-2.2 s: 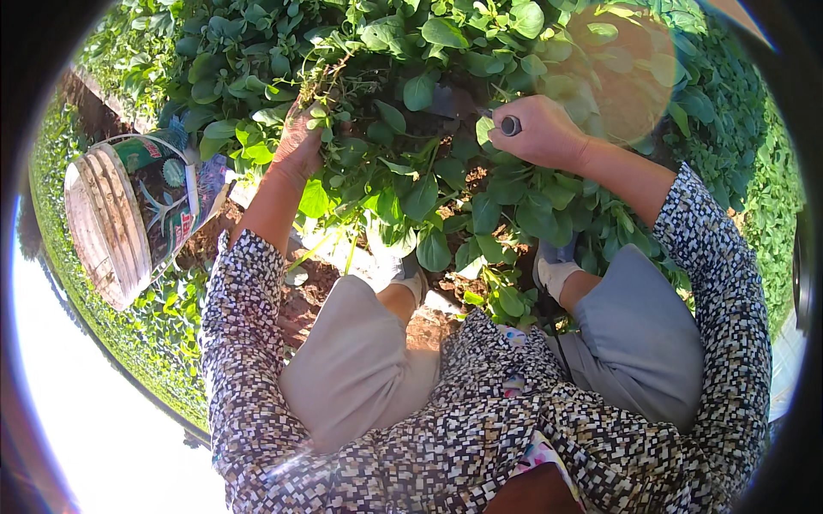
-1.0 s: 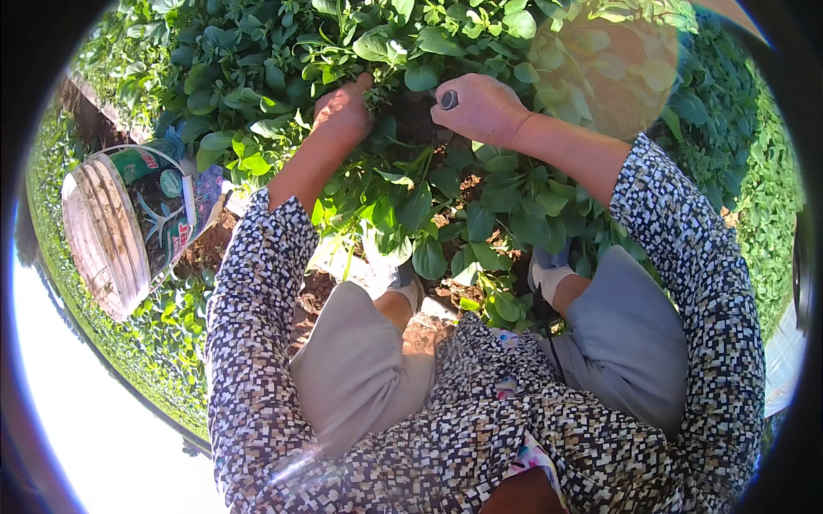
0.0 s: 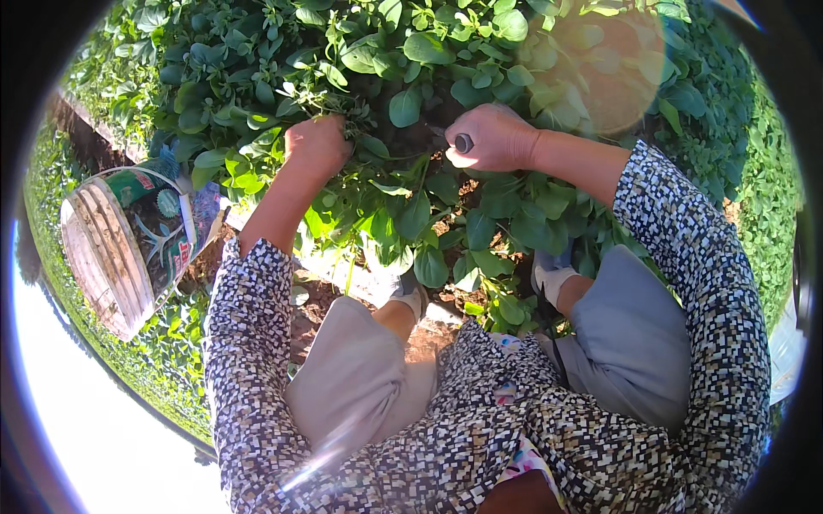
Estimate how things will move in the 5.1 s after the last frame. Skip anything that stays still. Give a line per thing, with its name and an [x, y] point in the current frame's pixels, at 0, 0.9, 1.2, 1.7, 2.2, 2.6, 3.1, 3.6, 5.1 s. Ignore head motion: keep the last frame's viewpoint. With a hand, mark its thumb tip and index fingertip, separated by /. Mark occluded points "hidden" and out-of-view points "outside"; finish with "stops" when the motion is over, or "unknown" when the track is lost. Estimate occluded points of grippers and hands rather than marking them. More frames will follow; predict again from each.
narrow metal weeding trowel: [438, 131] [419, 134] [416, 127] [432, 161] [440, 176] [441, 140] [441, 131] [447, 155] [516, 127]
bunch of weeds with roots: [321, 103] [326, 111] [320, 116] [261, 70] [330, 109] [329, 124] [327, 128] [371, 137] [145, 180]
left hand: [343, 137]/[335, 127] [353, 146]/[339, 138] [330, 140]/[315, 132] [278, 59]/[287, 51] [351, 144]/[335, 124] [349, 160]/[330, 145] [338, 154]/[334, 141] [385, 177]/[369, 164] [135, 203]/[128, 191]
right hand: [456, 151]/[475, 144] [427, 149]/[444, 146] [422, 131]/[440, 136] [472, 191]/[480, 184] [497, 220]/[496, 213] [467, 166]/[479, 163] [472, 154]/[485, 148] [482, 177]/[491, 173] [564, 154]/[592, 163]

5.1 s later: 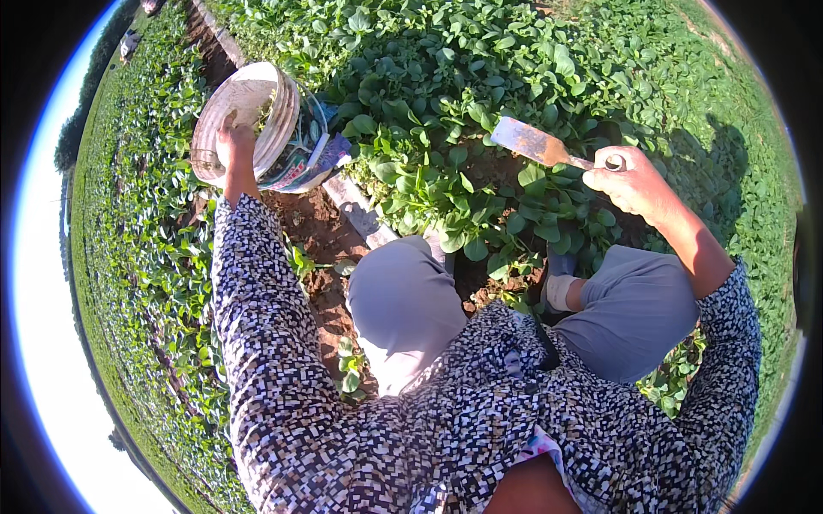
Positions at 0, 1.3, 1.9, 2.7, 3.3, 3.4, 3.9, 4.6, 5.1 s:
narrow metal weeding trowel: [556, 153] [513, 182] [492, 224] [487, 239] [487, 239] [483, 237] [478, 242] [465, 230] [474, 197]
bunch of long leafy weeds: hidden hidden hidden hidden hidden hidden [419, 216] [416, 210] [432, 196]
left hand: [235, 127]/[232, 116] [445, 199]/[452, 188] [463, 196]/[469, 192] [457, 225]/[453, 195] [468, 215]/[472, 199] [463, 215]/[465, 202] [434, 228]/[428, 214] [432, 204]/[434, 213] [440, 209]/[437, 202]
right hand: [584, 176]/[603, 186] [527, 207]/[537, 206] [505, 251]/[515, 249] [496, 265]/[506, 265] [491, 259]/[502, 260] [487, 256]/[498, 258] [480, 259]/[489, 261] [476, 257]/[480, 255] [475, 222]/[484, 223]

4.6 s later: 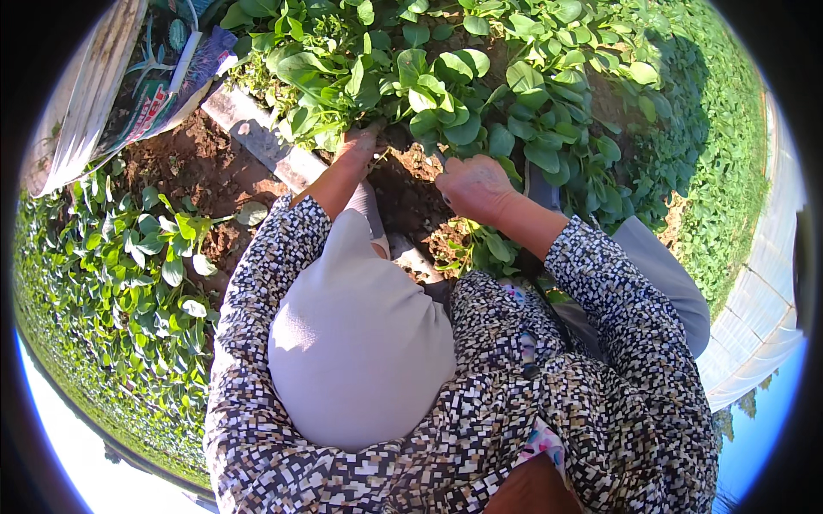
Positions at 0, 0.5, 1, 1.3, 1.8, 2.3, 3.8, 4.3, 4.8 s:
narrow metal weeding trowel: [438, 157] [461, 123] [455, 129] [446, 113] [442, 112] [428, 106] [414, 107] [408, 93] [399, 101]
bunch of long leafy weeds: [363, 122] [389, 108] [339, 102] [365, 77] [356, 84] [366, 53] [353, 52] [308, 25] [322, 35]
left hand: [386, 117]/[385, 125] [402, 126]/[394, 115] [346, 107]/[349, 105] [381, 88]/[378, 87] [375, 88]/[375, 88] [406, 65]/[389, 61] [360, 85]/[359, 80] [328, 44]/[317, 42] [351, 74]/[325, 70]
right hand: [453, 190]/[456, 187] [462, 155]/[471, 156] [463, 159]/[472, 163] [454, 142]/[464, 144] [457, 143]/[475, 148] [439, 131]/[450, 138] [423, 129]/[432, 134] [421, 117]/[437, 125] [401, 111]/[405, 115]

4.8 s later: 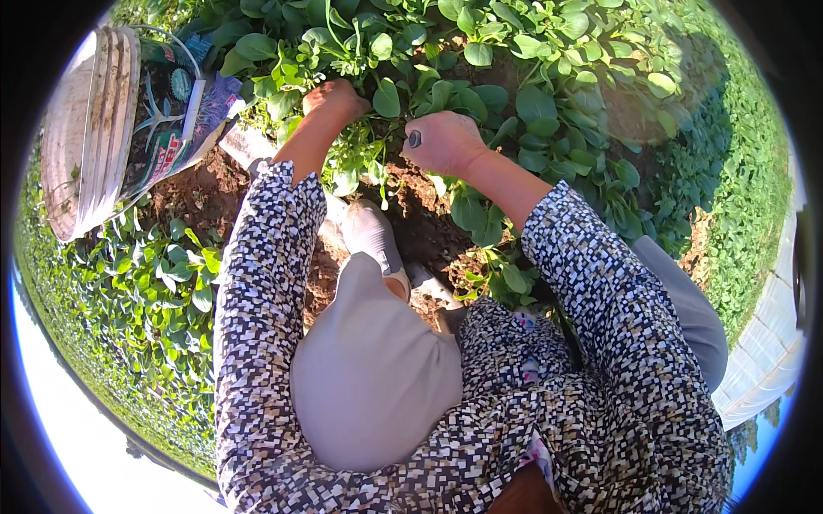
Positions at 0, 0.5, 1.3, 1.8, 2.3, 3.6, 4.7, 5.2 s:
narrow metal weeding trowel: [410, 135] [390, 143] [416, 128] [434, 119] [436, 121] [398, 124] [403, 120] [405, 127]
bunch of long leafy weeds: [337, 67] [328, 70] [281, 97] [42, 191] hidden hidden hidden hidden
left hand: [368, 104]/[344, 100] [355, 101]/[332, 103] [279, 107]/[292, 99] unknown
right hand: [413, 145]/[418, 146] [402, 152]/[410, 151] [434, 153]/[447, 156] [439, 150]/[446, 149] [446, 151]/[463, 151] [402, 138]/[415, 137] [417, 145]/[434, 149] [422, 155]/[433, 153]

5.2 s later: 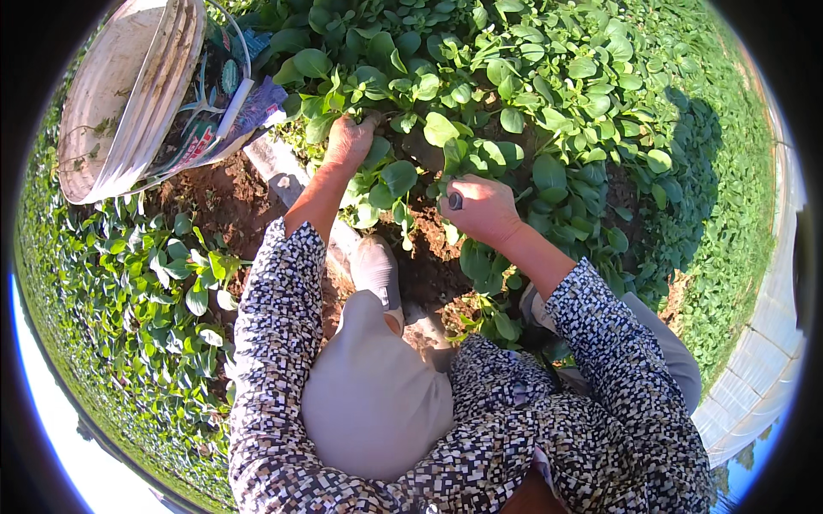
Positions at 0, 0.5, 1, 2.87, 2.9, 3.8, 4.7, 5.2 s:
narrow metal weeding trowel: [438, 172] [430, 164] [426, 177] [453, 206] [454, 206] [412, 234] [414, 234] [445, 230]
handful of small green weeds: hidden hidden hidden [383, 193] [388, 198] [347, 199] [342, 194] [356, 155]
left hand: [380, 113]/[377, 112] [266, 131]/[284, 122] [353, 211]/[358, 203] [411, 203]/[409, 202] [412, 208]/[408, 208] [368, 209]/[366, 203] [358, 205]/[359, 199] [384, 177]/[361, 157]
right hand: [449, 199]/[458, 199] [466, 205]/[478, 217] [474, 184]/[487, 199] [468, 227]/[473, 223] [468, 228]/[474, 224] [414, 240]/[426, 239] [420, 250]/[433, 251] [439, 241]/[452, 244]

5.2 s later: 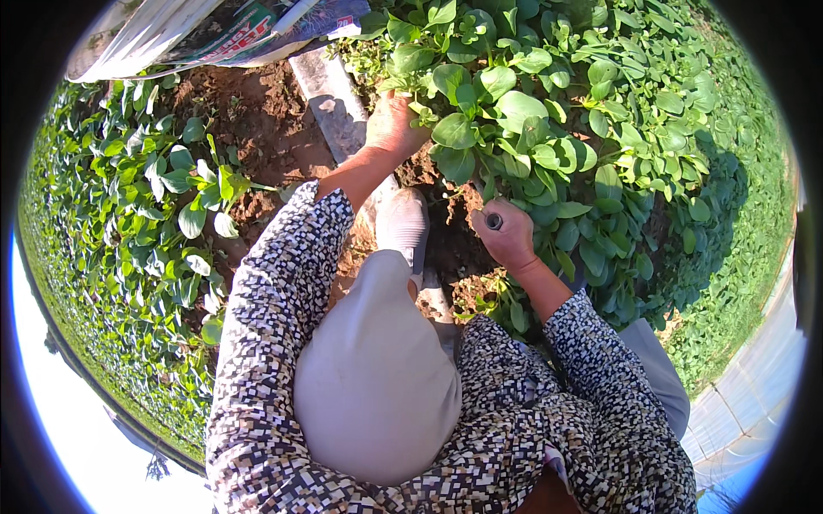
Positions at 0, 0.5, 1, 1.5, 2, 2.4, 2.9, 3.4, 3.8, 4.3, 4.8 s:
narrow metal weeding trowel: [482, 200] [470, 177] [476, 152] [461, 145] [454, 126] [447, 129] [448, 125] [416, 114] [457, 139] [381, 93] [446, 115]
handful of small green weeds: [401, 93] [407, 78] [389, 81] [392, 66] [400, 45] [384, 49] [345, 82] [362, 50] [352, 83] [329, 37] [364, 33]
left hand: [426, 124]/[406, 96] [428, 97]/[417, 88] [420, 93]/[417, 85] [420, 76]/[409, 68] [427, 56]/[424, 56] [415, 61]/[412, 57] [369, 90]/[364, 94] [383, 60]/[373, 49] [372, 108]/[375, 94] [347, 51]/[336, 45] [386, 50]/[372, 46]
right hand: [473, 210]/[485, 217] [467, 194]/[477, 198] [475, 186]/[486, 189] [456, 171]/[469, 183] [455, 150]/[469, 164] [446, 142]/[455, 146] [445, 151]/[457, 156] [412, 129]/[427, 133] [438, 148]/[440, 142] [384, 95]/[393, 96] [437, 123]/[448, 132]

